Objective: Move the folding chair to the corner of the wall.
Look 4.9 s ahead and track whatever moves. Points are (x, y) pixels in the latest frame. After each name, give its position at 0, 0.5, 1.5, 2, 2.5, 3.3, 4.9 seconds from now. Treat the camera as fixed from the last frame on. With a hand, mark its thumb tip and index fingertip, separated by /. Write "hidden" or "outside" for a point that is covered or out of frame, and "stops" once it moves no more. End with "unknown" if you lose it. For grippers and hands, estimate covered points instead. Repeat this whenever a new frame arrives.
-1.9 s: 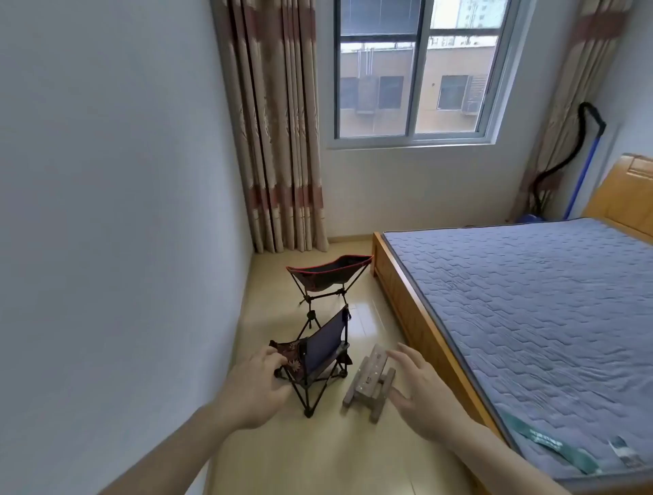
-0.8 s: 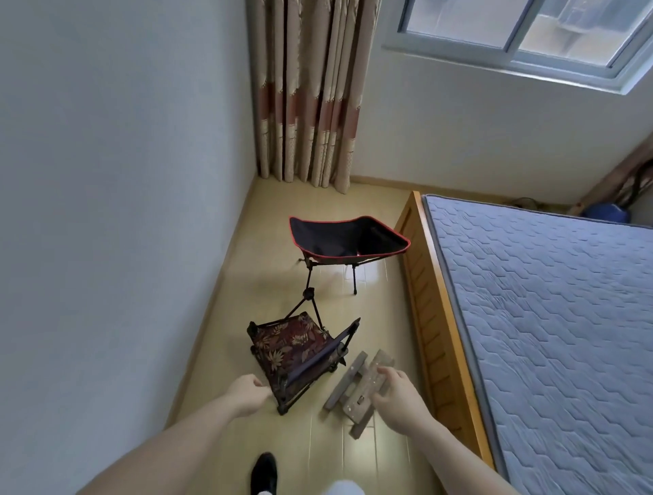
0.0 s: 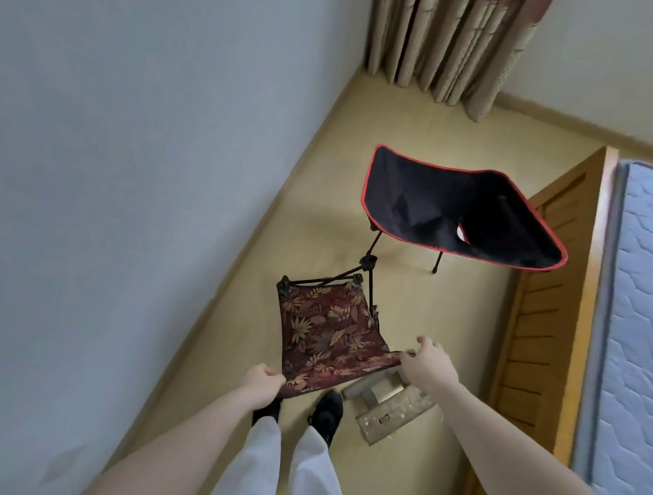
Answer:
red leaf-patterned folding chair: (330, 338) (332, 351) (311, 364) (302, 443) outside outside hidden
left hand: (284, 379)/(276, 378) (294, 389)/(289, 395) (195, 458)/(184, 474) outside outside unknown
right hand: (404, 351)/(419, 339) (396, 359)/(399, 370) outside outside outside unknown

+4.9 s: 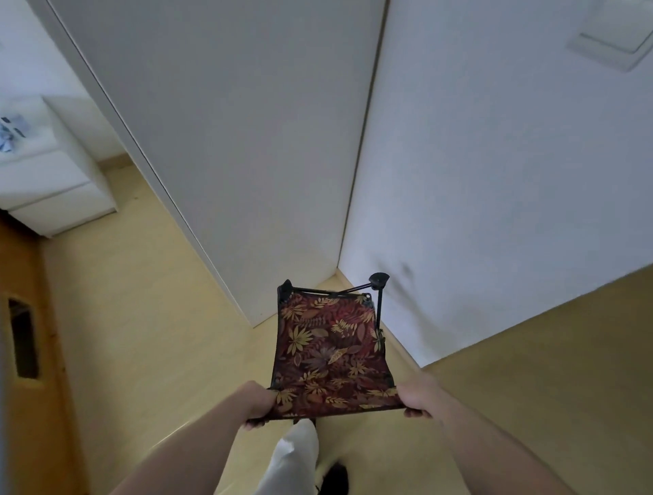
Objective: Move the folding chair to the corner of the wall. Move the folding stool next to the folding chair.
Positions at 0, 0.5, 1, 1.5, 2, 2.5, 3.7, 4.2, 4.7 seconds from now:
red leaf-patterned folding chair: (330, 353) (334, 302) (333, 294) (336, 302) (335, 297) (325, 289) hidden hidden hidden
left hand: (267, 402)/(264, 419) (289, 345)/(289, 347) (306, 334)/(305, 340) (312, 346)/(312, 350) (315, 337)/(312, 346) (298, 336)/(291, 336) outside unknown
right hand: (410, 389)/(409, 402) (394, 326)/(396, 333) (386, 301)/(387, 304) (390, 312)/(392, 314) (384, 302)/(383, 302) (344, 296)/(336, 289) outside unknown

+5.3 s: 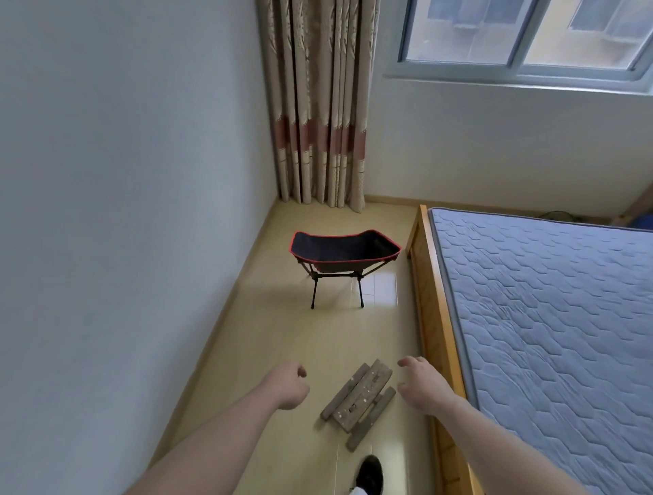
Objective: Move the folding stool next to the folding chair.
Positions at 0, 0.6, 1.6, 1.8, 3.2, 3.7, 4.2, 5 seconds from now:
small wooden folding stool: (362, 398) (362, 398) (364, 398) (363, 405) (367, 334) (388, 390) outside outside
left hand: (302, 385)/(304, 373) (316, 351)/(314, 351) (344, 419)/(329, 421) (347, 417)/(338, 423) (339, 293)/(332, 293) (378, 332)/(375, 327) outside unknown
right hand: (401, 389)/(397, 363) (393, 331)/(390, 321) (377, 367)/(380, 356) (376, 375)/(380, 364) (401, 329)/(417, 346) (421, 421)/(431, 447) outside unknown

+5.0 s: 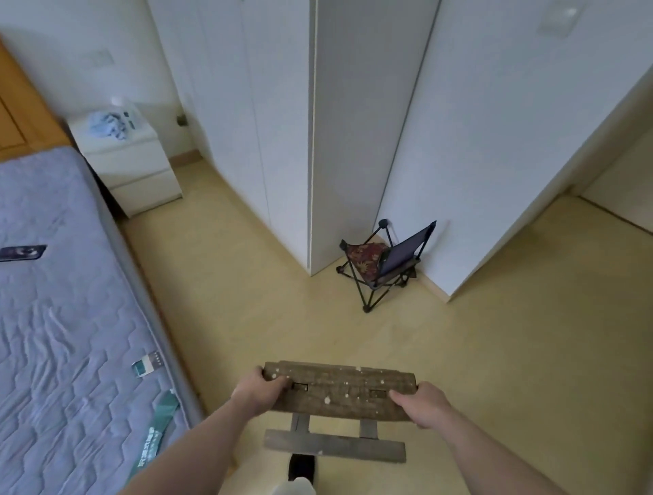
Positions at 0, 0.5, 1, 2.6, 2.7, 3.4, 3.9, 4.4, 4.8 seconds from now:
small wooden folding stool: (339, 394) (376, 325) (382, 279) (341, 294) (342, 290) (336, 277) stops
left hand: (288, 376)/(267, 376) (336, 299)/(320, 300) (349, 258)/(334, 259) unknown
right hand: (389, 391)/(402, 401) (422, 328)/(429, 337) (422, 281)/(427, 288) (355, 300)/(361, 310) (354, 300)/(361, 311) (344, 281)/(352, 279) (358, 238)/(360, 233) (354, 247)/(342, 238) (290, 326)/(267, 321)

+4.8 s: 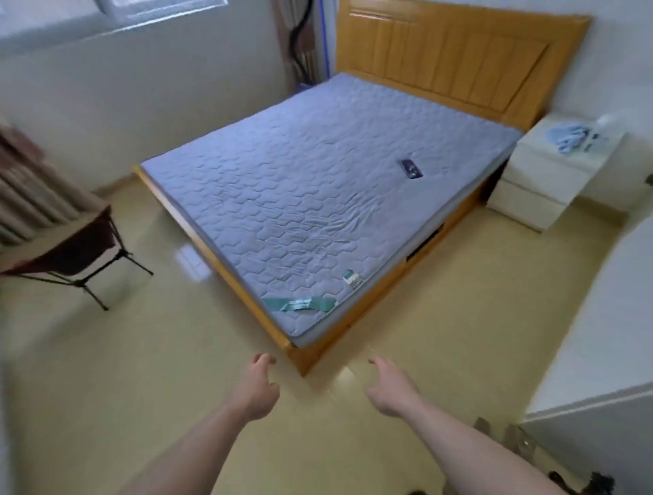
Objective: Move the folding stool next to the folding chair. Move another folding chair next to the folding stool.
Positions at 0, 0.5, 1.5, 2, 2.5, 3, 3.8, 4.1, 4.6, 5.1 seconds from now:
black folding chair with red trim: (66, 252) (66, 252) (66, 252) (66, 252) (66, 252) (73, 251) (102, 273) (99, 274) (83, 261) (99, 245)
left hand: (271, 384)/(275, 360) (75, 415)/(77, 394) outside outside outside outside (4, 262)/outside outside outside outside
right hand: (368, 386)/(372, 358) (169, 363)/(176, 333) (63, 239)/(58, 229) (43, 210)/(42, 201) (61, 197)/(63, 191) (68, 196)/(74, 196) (93, 213)/(108, 203) (100, 208)/(106, 210) (76, 196)/(80, 197) (79, 197)/(85, 198)

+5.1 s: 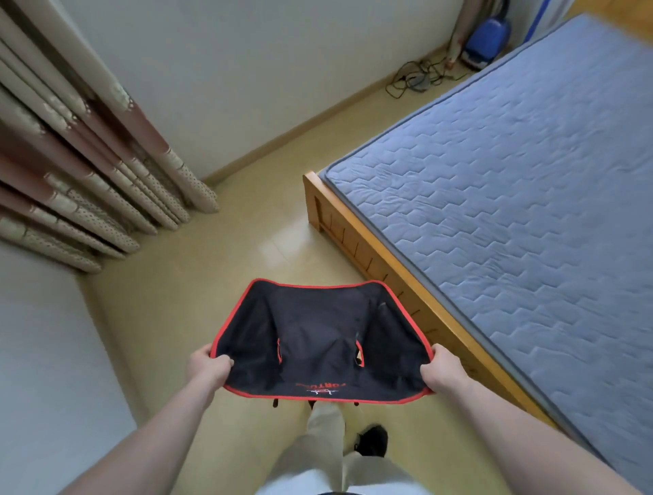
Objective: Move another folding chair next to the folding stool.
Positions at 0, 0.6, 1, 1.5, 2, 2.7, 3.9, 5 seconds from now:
black folding chair with red trim: (320, 341) (366, 369) (393, 418) outside outside outside outside outside
left hand: (229, 364)/(229, 345) (275, 380)/(285, 372) (308, 403)/(322, 396) outside outside outside unknown
right hand: (426, 368)/(423, 359) outside/(500, 489) outside outside unknown

